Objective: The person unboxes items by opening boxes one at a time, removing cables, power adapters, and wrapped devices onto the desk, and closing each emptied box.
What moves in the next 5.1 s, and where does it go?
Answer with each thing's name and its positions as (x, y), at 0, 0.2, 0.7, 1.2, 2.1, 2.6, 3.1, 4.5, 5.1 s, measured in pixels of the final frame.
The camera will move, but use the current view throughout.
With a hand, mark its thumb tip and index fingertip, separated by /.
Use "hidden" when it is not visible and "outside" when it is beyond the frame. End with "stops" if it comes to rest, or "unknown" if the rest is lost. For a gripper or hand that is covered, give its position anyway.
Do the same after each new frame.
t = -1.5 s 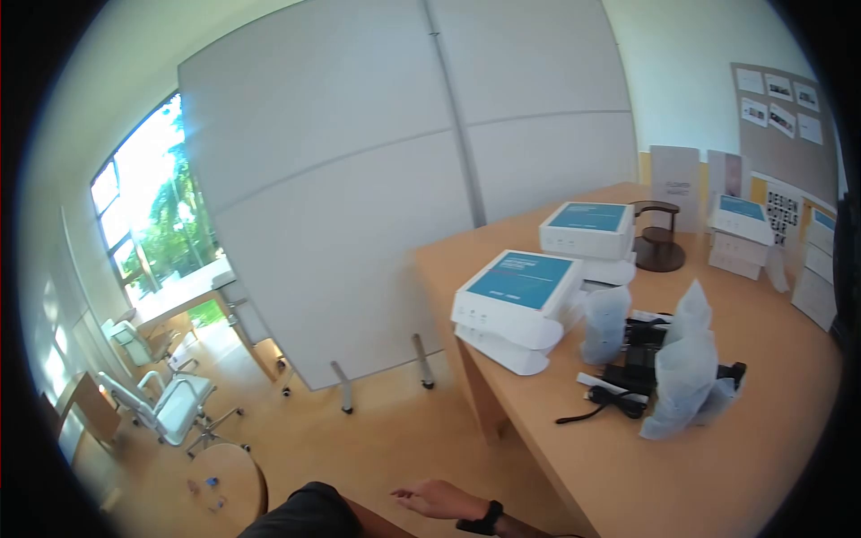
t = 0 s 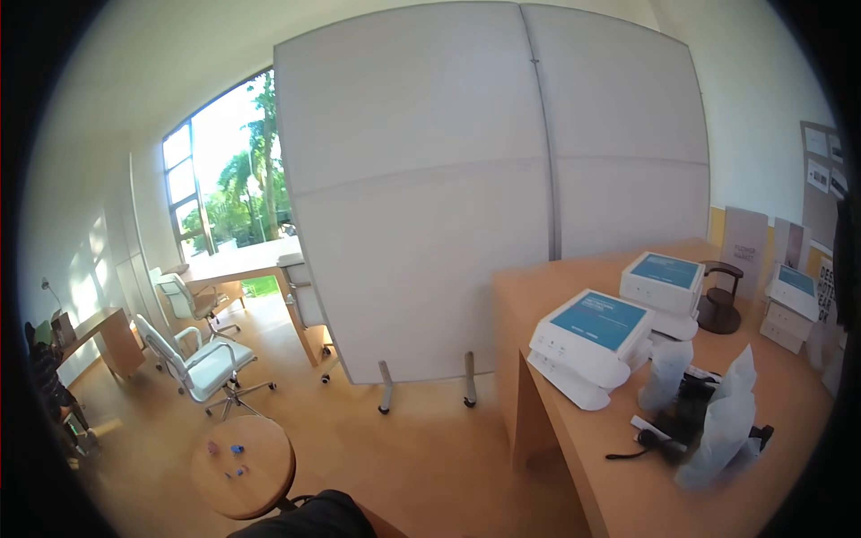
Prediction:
left hand: (512, 487)/(503, 473) (533, 520)/(524, 507) outside outside unknown
right hand: outside/(436, 537) outside/(439, 535) (426, 537)/(434, 521) outside unknown

